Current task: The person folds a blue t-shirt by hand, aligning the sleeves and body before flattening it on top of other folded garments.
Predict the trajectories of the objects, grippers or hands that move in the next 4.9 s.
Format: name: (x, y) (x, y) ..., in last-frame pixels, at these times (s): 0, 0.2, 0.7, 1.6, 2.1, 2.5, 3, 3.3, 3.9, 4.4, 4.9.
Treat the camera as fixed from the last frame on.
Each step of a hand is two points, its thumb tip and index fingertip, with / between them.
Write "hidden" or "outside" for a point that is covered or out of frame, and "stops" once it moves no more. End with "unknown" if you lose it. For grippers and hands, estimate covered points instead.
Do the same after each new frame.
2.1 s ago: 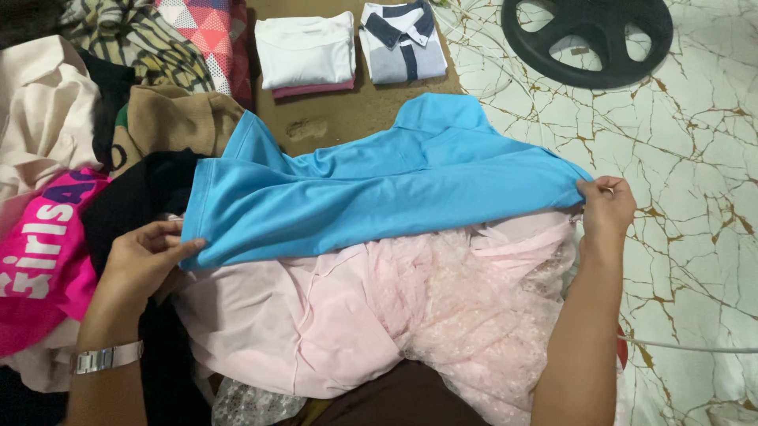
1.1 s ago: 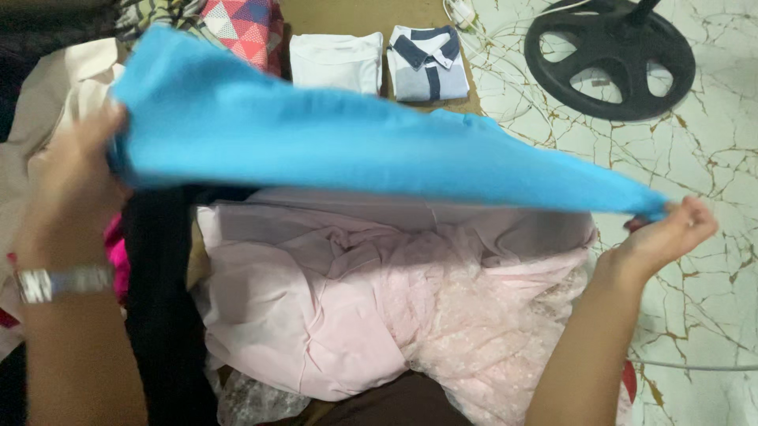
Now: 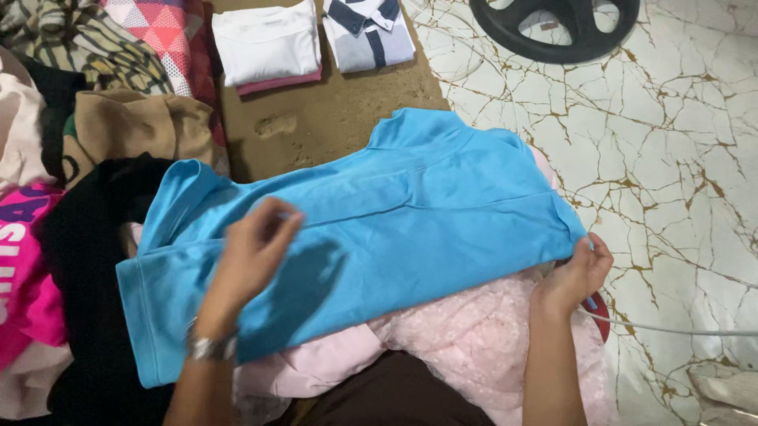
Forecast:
blue t-shirt: (361, 243) (357, 256) (355, 252) (378, 239) (364, 234) (355, 241) (352, 246) (356, 248) (346, 232) (348, 236) (355, 241)
left hand: (291, 223)/(286, 226) (390, 192)/(376, 195) (416, 186)/(401, 184) (414, 191)/(401, 190) (407, 185)/(402, 179) (414, 188)/(403, 169) (412, 176)/(409, 173) (405, 187)/(409, 156) (425, 258)/(442, 250) (446, 229)/(444, 208) (309, 258)/(304, 237)
right hand: (581, 241)/(590, 238) (558, 228)/(596, 218) (462, 160)/(466, 132) (468, 130)/(459, 95) (444, 154)/(460, 148) (460, 118)/(452, 86) (454, 149)/(460, 149) (496, 148)/(488, 111) (558, 247)/(547, 240) (571, 236)/(567, 231) (552, 239)/(587, 225)

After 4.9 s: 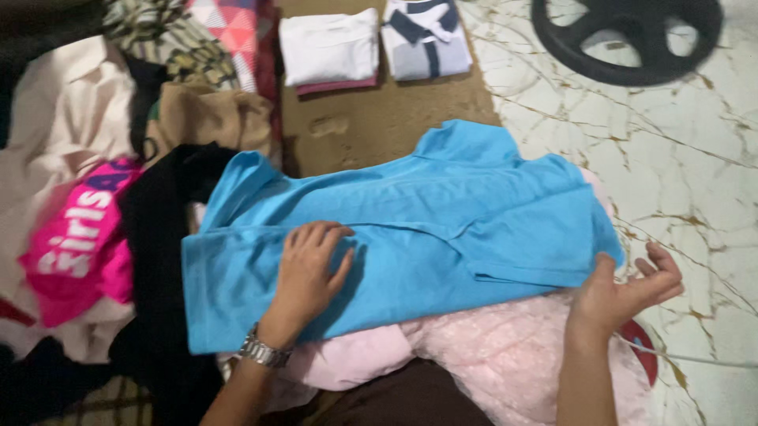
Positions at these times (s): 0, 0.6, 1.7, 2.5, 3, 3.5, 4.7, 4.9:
blue t-shirt: (397, 243) (395, 245) (357, 235) (380, 247) (380, 236) (384, 243) (357, 239) (356, 220)
left hand: (352, 253)/(350, 232) (267, 178)/(240, 160) (200, 140)/(169, 116) (427, 135)/(418, 122) (436, 168)/(431, 167) (425, 157)/(417, 155) (235, 155)/(234, 139) (217, 145)/(216, 139)
right hand: (606, 265)/(649, 256) (484, 137)/(506, 124) (484, 124)/(488, 107) (472, 153)/(469, 145) (432, 143)/(445, 143) (465, 121)/(472, 119) (462, 124)/(475, 120) (499, 89)/(504, 77)

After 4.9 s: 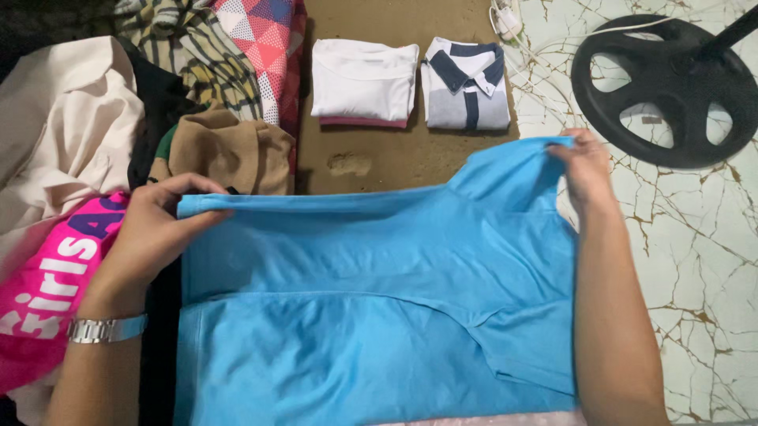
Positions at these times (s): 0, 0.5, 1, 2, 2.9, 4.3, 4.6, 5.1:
blue t-shirt: (379, 302) (415, 342) (424, 367) (393, 355) (424, 335) (438, 379) (443, 384) (434, 348)
left hand: (223, 212)/(223, 203) (171, 304)/(167, 297) (124, 339)/(149, 333) outside (278, 291)/(249, 280) (186, 378)/(169, 368) (204, 340)/(165, 332) (153, 341)/(150, 344)
right hand: (549, 154)/(557, 141) (741, 311)/outside outside (651, 316)/(661, 312) (659, 239)/(669, 251) (293, 290)/(281, 280) (273, 288)/(267, 283) outside/(272, 424)

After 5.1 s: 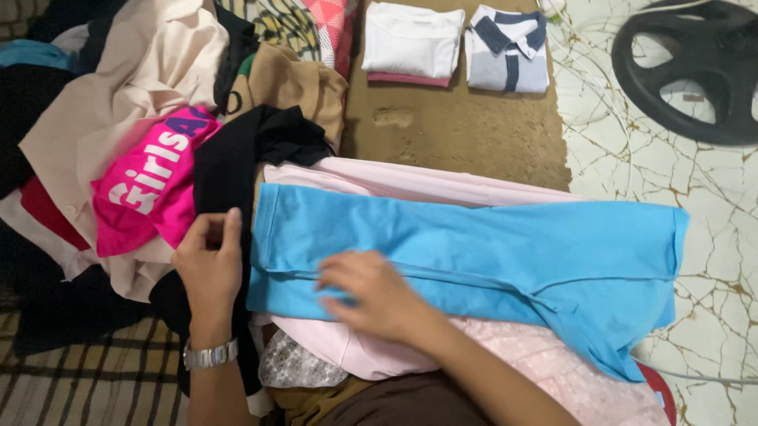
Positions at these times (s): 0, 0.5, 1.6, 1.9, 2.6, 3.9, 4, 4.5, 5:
blue t-shirt: (468, 260) (456, 251) (441, 260) (437, 257) (431, 246) (431, 248) (430, 250) (425, 253) (439, 254)
left hand: (241, 213)/(237, 220) (264, 225)/(246, 218) (577, 290)/(567, 277) (569, 289)/(569, 262) (547, 236)/(542, 212) (606, 219)/(600, 214) (622, 219)/(613, 208) (645, 204)/(637, 199) (660, 235)/(673, 204)
right hand: (327, 305)/(327, 290) (453, 288)/(442, 279) (638, 337)/(650, 316) (658, 268)/(658, 262) (694, 235)/(717, 236) (680, 238)/(684, 230) (677, 242)/(682, 235) (677, 206)/(689, 211) (733, 212)/(719, 205)

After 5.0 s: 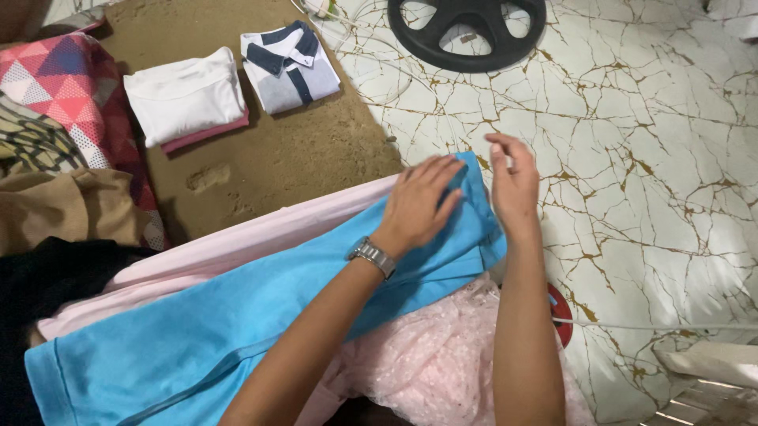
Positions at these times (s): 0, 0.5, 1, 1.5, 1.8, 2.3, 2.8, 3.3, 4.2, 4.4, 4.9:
blue t-shirt: (284, 308) (285, 298) (293, 300) (275, 301) (276, 296) (298, 306) (282, 308) (306, 294) (328, 279) (367, 269) (392, 245)
left hand: (456, 194)/(454, 161) (447, 225)/(448, 196) (454, 278)/(466, 228) (389, 207)/(378, 194) (390, 200)/(382, 206) (364, 217)/(353, 221) (77, 350)/(61, 351) (105, 402)/(112, 417) (193, 348)/(194, 320) (358, 297)/(337, 244) (407, 288)/(411, 267)
right hand: (494, 151)/(487, 146) (527, 215)/(524, 209) (507, 247)/(512, 239) (472, 158)/(471, 168) (479, 143)/(480, 158) (482, 154)/(484, 150) (402, 222)/(402, 198) (289, 363)/(271, 325) (300, 324)/(280, 301) (375, 254)/(347, 242) (453, 214)/(457, 194)

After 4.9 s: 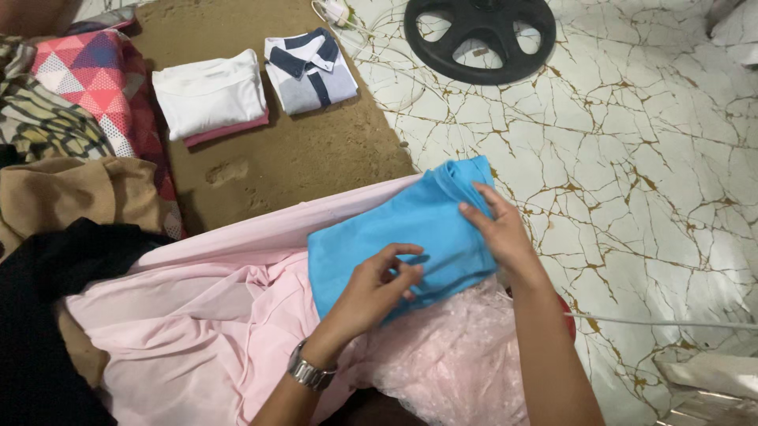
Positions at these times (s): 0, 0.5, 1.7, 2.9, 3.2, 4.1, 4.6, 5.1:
blue t-shirt: (403, 237) (424, 241) (414, 243) (460, 216) (462, 221) (455, 222) (410, 254) (370, 247)
left hand: (420, 271)/(423, 253) (336, 259)/(330, 269) (370, 317)/(348, 256) (503, 289)/(477, 208) (436, 247)/(419, 222) (442, 232)/(428, 209) (426, 320)/(433, 286) (293, 248)/(291, 214)
right hand: (463, 207)/(467, 190) (503, 189)/(509, 182) (459, 201)/(466, 170) (494, 214)/(486, 195) (494, 204)/(498, 178) (481, 229)/(481, 204) (446, 269)/(433, 268) (415, 253)/(400, 229)

